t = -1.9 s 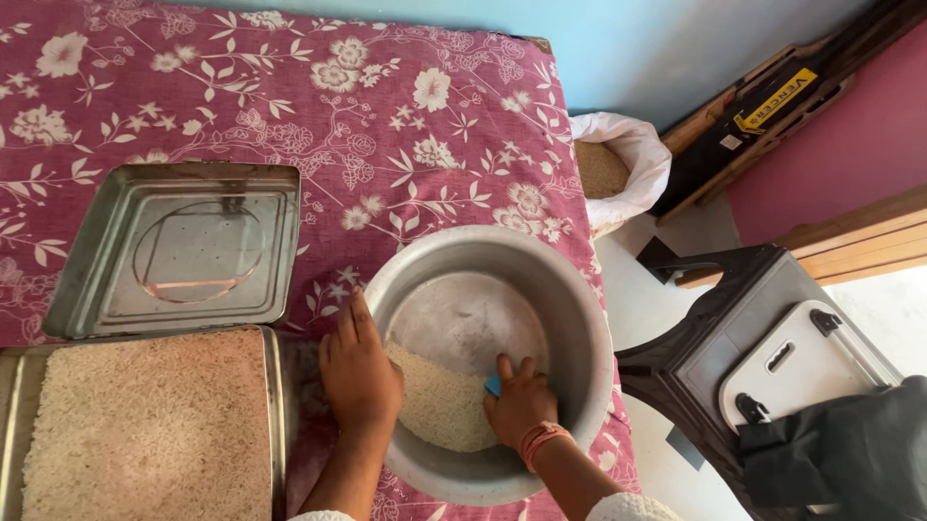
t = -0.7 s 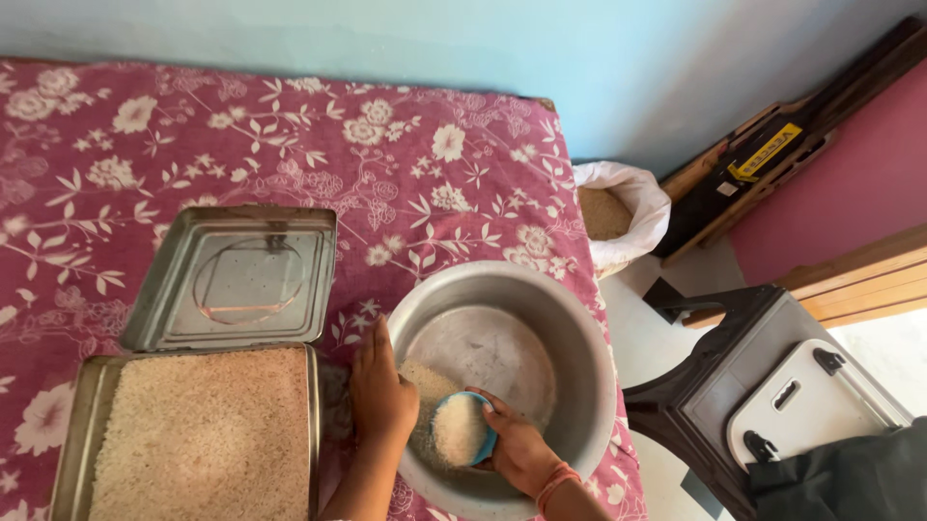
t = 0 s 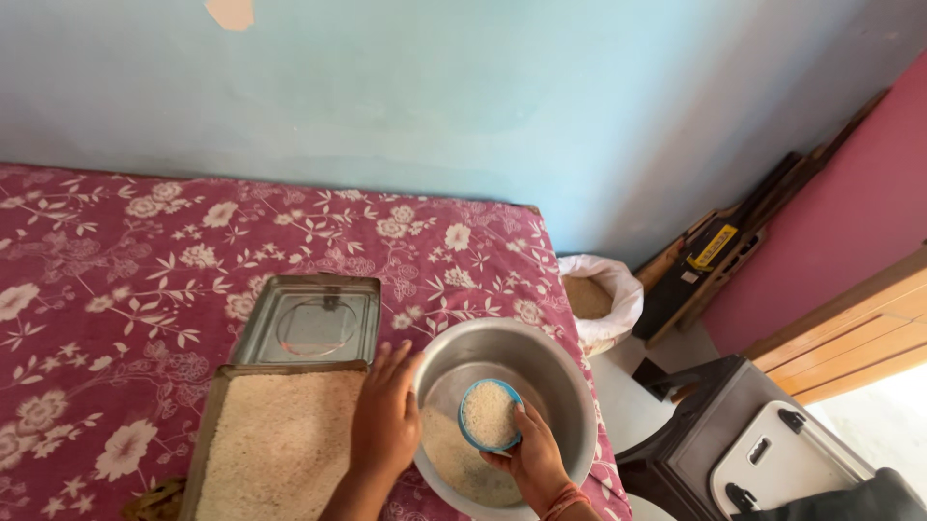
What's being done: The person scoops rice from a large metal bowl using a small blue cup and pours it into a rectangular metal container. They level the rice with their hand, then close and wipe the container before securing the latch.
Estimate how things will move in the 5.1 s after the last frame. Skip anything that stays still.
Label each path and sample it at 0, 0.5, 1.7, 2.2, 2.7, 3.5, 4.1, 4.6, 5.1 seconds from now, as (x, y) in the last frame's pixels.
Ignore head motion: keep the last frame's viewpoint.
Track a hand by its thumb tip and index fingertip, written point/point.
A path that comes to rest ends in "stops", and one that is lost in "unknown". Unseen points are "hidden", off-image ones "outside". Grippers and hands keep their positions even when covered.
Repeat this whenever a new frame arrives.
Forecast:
small blue cup: (491, 415) (390, 395) (349, 323) (340, 315) (337, 316) (330, 324) (331, 314) stops
left hand: (409, 387)/(419, 353) (259, 386)/(260, 355) (226, 374)/(224, 329) (223, 383)/(226, 337) (203, 396)/(215, 351) (219, 398)/(231, 350) (219, 398)/(231, 355) (221, 400)/(236, 355) (218, 407)/(228, 357)
right hand: (521, 407)/(503, 394) (418, 398)/(419, 362) (366, 325)/(384, 280) (354, 314)/(373, 267) (352, 315)/(369, 265) (350, 324)/(360, 265) (349, 318)/(359, 260) (353, 324)/(367, 266) (356, 325)/(370, 263)

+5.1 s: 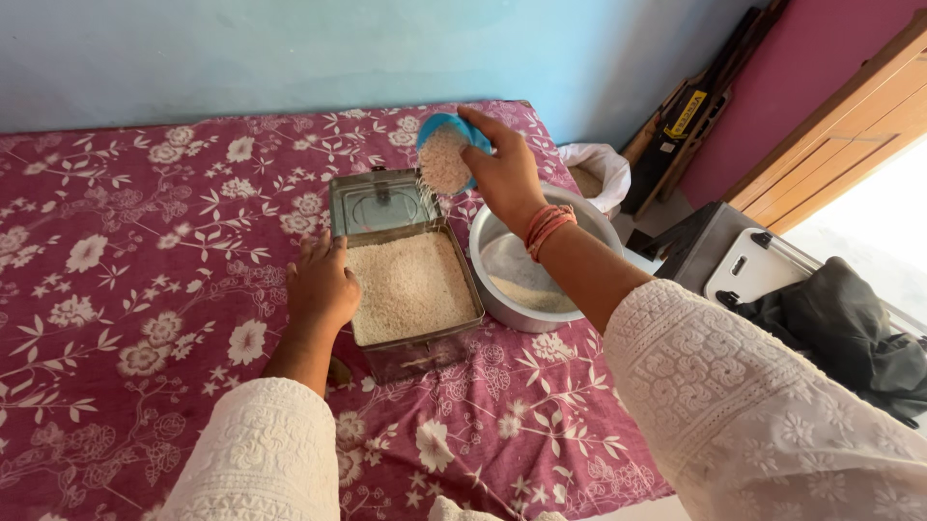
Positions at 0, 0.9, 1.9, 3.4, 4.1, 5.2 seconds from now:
small blue cup: (450, 152) (442, 145) (442, 136) (420, 150) (446, 197) (491, 231)
left hand: (344, 270)/(337, 235) (343, 275)/(333, 239) (343, 275)/(333, 238) (349, 287)/(342, 260) (392, 306)/(391, 275) (453, 268)/(443, 244)
right hand: (469, 152)/(465, 109) (455, 146)/(450, 98) (451, 147)/(447, 96) (431, 175)/(416, 128) (456, 206)/(458, 170) (510, 231)/(509, 219)

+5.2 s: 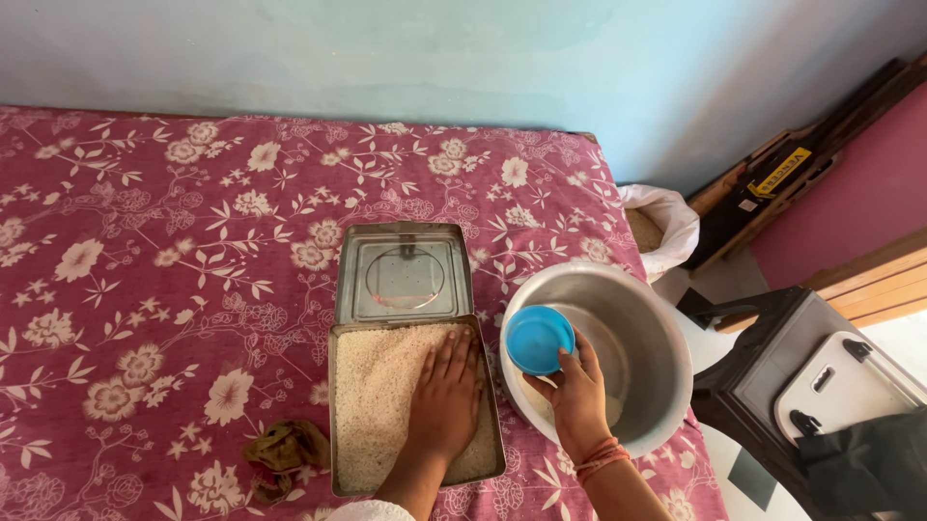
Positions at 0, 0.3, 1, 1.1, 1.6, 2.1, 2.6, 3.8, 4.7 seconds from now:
small blue cup: (539, 340) (529, 339) (527, 339) (527, 337) (529, 336) (530, 339) (535, 350) (646, 400) (598, 372)
left hand: (480, 380)/(473, 342) (465, 379)/(461, 340) (399, 368)/(377, 332) (400, 367)/(373, 335) (481, 390)/(470, 345) (451, 485)/(472, 463) (388, 413)/(412, 410) (537, 385)/(536, 335) (530, 385)/(501, 334)
right hand: (564, 351)/(565, 327) (554, 350)/(553, 325) (551, 350)/(554, 324) (552, 348)/(555, 323) (554, 347)/(556, 321) (557, 349)/(556, 325) (561, 360)/(563, 335) (656, 412)/(670, 383) (592, 391)/(595, 357)

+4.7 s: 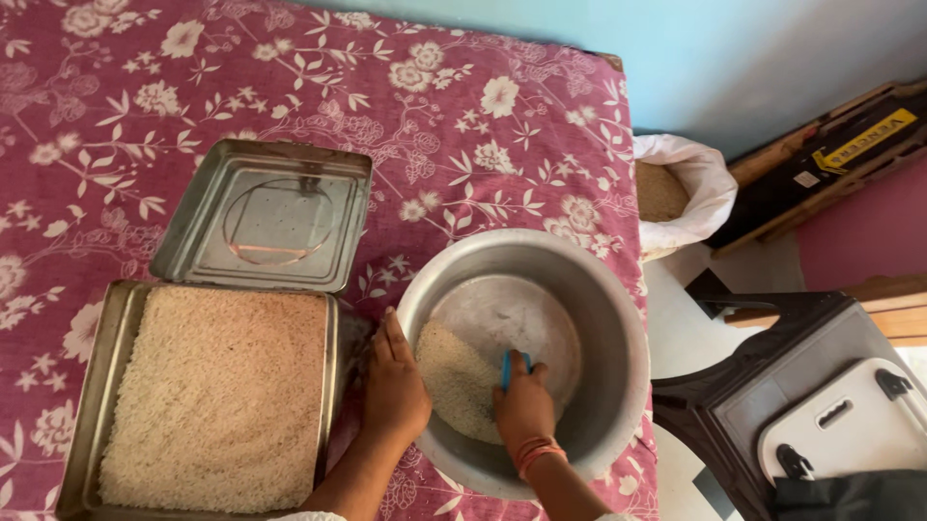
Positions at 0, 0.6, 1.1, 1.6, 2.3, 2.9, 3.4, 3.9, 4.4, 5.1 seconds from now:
small blue cup: (514, 369) (443, 359) (472, 360) (498, 369) (285, 395) (191, 379) (185, 352) (171, 338) (149, 357) (88, 350)
left hand: (414, 375)/(385, 309) (416, 376)/(388, 312) (425, 359)/(385, 308) (437, 396)/(431, 337) (144, 373)/(148, 310) (100, 349)/(110, 283) (92, 339)/(97, 273) (105, 341)/(108, 272) (121, 355)/(129, 288) (115, 345)/(122, 279)
right hand: (500, 391)/(516, 350) (449, 374)/(446, 330) (491, 378)/(492, 335) (519, 401)/(526, 342) (293, 428)/(344, 353) (192, 419)/(249, 318) (187, 388)/(234, 285) (179, 375)/(222, 264) (149, 400)/(183, 281) (98, 400)/(119, 267)

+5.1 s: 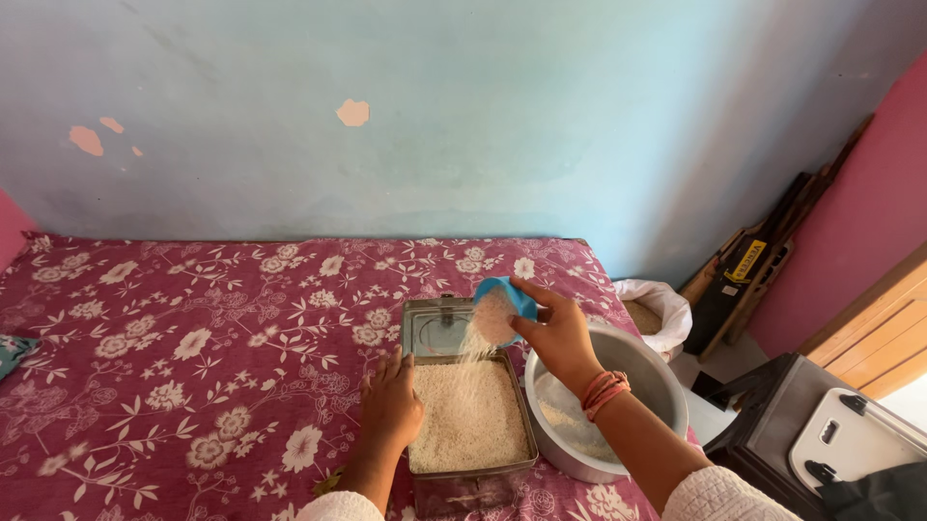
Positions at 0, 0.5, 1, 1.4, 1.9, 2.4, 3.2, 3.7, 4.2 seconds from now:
small blue cup: (503, 310) (500, 312) (523, 318) (522, 316) (508, 299) (507, 287) (486, 283) (479, 316) (496, 343)
left hand: (409, 389)/(405, 354) (408, 392)/(406, 357) (407, 393)/(405, 357) (408, 397)/(406, 361) (410, 396)/(406, 362) (410, 392)/(406, 359) (410, 403)/(411, 371) (460, 431)/(478, 406) (482, 413)/(472, 379)
right hand: (513, 323)/(512, 278) (511, 325)/(509, 279) (531, 335)/(528, 290) (529, 336)/(525, 292) (517, 318)/(513, 274) (515, 311)/(509, 265) (499, 317)/(482, 277) (488, 347)/(480, 305) (503, 365)/(502, 329)

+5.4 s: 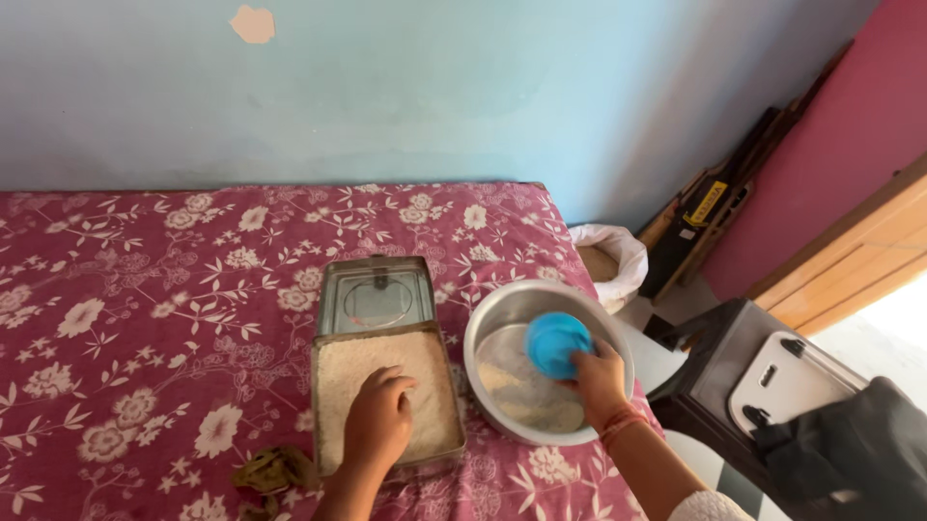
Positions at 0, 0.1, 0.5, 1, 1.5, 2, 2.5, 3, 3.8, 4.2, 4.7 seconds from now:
small blue cup: (559, 346) (585, 350) (616, 359) (605, 354) (591, 403) (593, 393) (597, 359) (561, 339) (551, 366) (540, 377) (536, 384)
large round metal bowl: (547, 362) (547, 362) (551, 357) (550, 368) (556, 347) (539, 350) stops
left hand: (401, 398)/(411, 386) (437, 380)/(445, 366) (492, 346)/(480, 319) (478, 350)/(467, 346) (509, 313)/(504, 306) (477, 303)/(471, 284) (465, 301)/(457, 277) (514, 379)/(507, 364) (547, 424)/(503, 395) (534, 427)/(512, 411) (551, 397)/(549, 400)
right hand: (573, 353)/(577, 335) (596, 354)/(595, 346) (633, 345)/(626, 349) (615, 341)/(613, 350) (597, 385)/(592, 386) (603, 378)/(596, 380) (615, 343)/(609, 344) (577, 342)/(546, 320) (561, 381)/(545, 363) (547, 382)/(533, 370) (541, 381)/(527, 380)

